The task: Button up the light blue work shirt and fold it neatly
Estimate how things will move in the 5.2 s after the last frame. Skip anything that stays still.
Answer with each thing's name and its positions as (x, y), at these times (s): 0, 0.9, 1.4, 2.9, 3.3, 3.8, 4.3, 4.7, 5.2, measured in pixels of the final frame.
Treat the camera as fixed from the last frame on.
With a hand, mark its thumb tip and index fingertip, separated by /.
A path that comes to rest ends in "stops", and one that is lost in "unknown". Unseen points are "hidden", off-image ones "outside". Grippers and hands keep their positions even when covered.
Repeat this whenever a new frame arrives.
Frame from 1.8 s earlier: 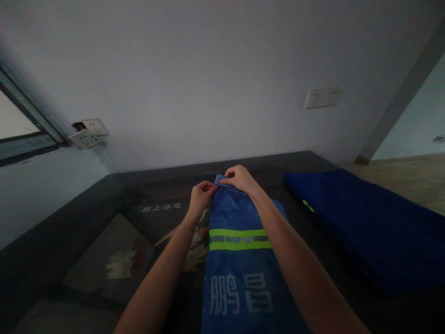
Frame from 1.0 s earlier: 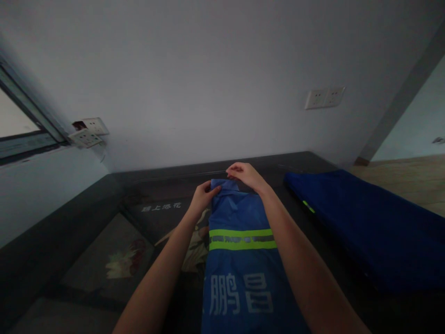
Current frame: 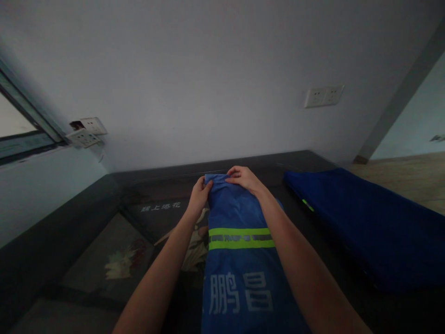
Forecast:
light blue work shirt: (243, 263) (246, 267) (244, 270) (263, 291) stops
left hand: (215, 181)/(213, 178) (222, 199)/(221, 190) (229, 206)/(225, 194) outside/(347, 299) (308, 268)/(316, 254) (233, 214)/(231, 200) (227, 209)/(230, 203) (250, 287)/(254, 262) (247, 301)/(255, 271)
right hand: (225, 181)/(227, 176) (227, 191)/(224, 186) (226, 190)/(221, 192) (274, 203)/(273, 201) (280, 196)/(278, 191) (256, 216)/(258, 203) (260, 214)/(259, 203) (267, 243)/(259, 224) (287, 294)/(273, 259)

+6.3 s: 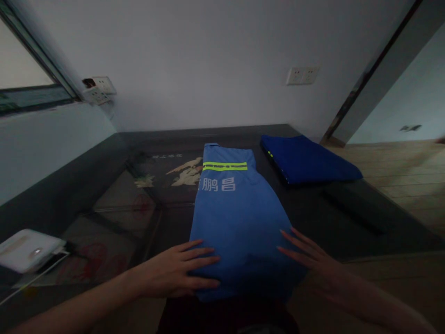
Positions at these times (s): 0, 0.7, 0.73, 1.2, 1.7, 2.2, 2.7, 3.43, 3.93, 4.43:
light blue work shirt: (240, 221) (240, 221) (240, 221) (240, 221) (245, 213) (241, 215) (240, 215) (244, 218) (250, 215) (259, 211)
left hand: (194, 285)/(219, 283) (205, 285)/(228, 293) (206, 289)/(228, 297) (207, 301)/(233, 298) (194, 230)/(205, 221) (212, 216)/(217, 219) (217, 212)/(217, 206) (205, 216)/(213, 209) unknown
right hand: (305, 272)/(279, 248) (296, 269)/(277, 274) (295, 270)/(276, 277) (292, 275)/(277, 267) unknown

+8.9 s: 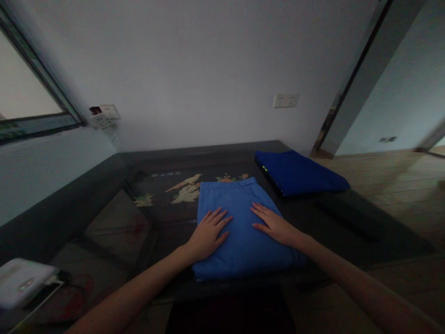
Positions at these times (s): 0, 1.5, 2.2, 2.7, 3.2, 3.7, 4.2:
left hand: (228, 234)/(233, 219) (201, 275)/(201, 251) (199, 262)/(197, 254) (195, 269)/(196, 261) (199, 266)/(199, 256) (221, 248)/(230, 236) (222, 253)/(232, 235)
right hand: (252, 226)/(248, 209) (298, 255)/(302, 251) (301, 241)/(303, 239) (301, 248)/(304, 248) (300, 251)/(301, 239) (280, 229)/(274, 217) (264, 234)/(260, 219)

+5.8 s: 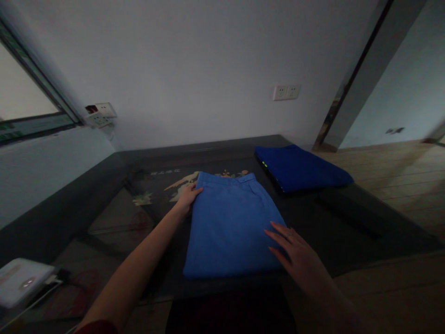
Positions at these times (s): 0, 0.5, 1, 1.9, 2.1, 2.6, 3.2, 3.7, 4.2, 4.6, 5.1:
light blue work shirt: (233, 226) (226, 204) (226, 205) (228, 205) stops
left hand: (204, 189)/(204, 186) (201, 180)/(197, 176) (208, 179)/(208, 172) (182, 244)/(183, 238) (184, 240)/(185, 233) (192, 238)/(194, 239) (190, 238)/(185, 235) (194, 240)/(195, 238) (191, 237)/(192, 239) (190, 237)/(185, 245) (190, 239)/(185, 245)
right hand: (271, 247)/(264, 232) (257, 221)/(251, 211) (257, 223)/(252, 211) (273, 224)/(276, 221) (271, 222)/(280, 223) (271, 225)/(278, 225) (272, 223)/(280, 227) (272, 226)/(275, 224) (270, 226)/(275, 229) (272, 223)/(280, 231) (274, 224)/(280, 232)

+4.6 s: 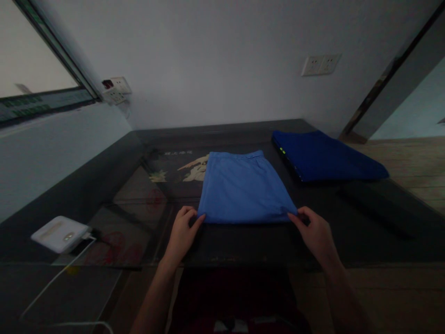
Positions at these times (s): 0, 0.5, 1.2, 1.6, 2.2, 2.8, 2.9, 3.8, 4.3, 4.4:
left hand: (204, 215)/(198, 222) (203, 217)/(198, 222) (204, 220)/(206, 212) (204, 221)/(206, 213) (203, 211)/(197, 198) (202, 215)/(209, 207) (201, 215)/(208, 206) (229, 195)/(230, 183) stops
right hand: (289, 210)/(295, 220) (290, 212)/(296, 220) (291, 214)/(294, 218) (291, 214)/(295, 219) (292, 213)/(298, 202) (292, 214)/(283, 206) (291, 213)/(284, 208) (255, 193)/(262, 179) (256, 192)/(263, 179) (259, 188)/(264, 174)

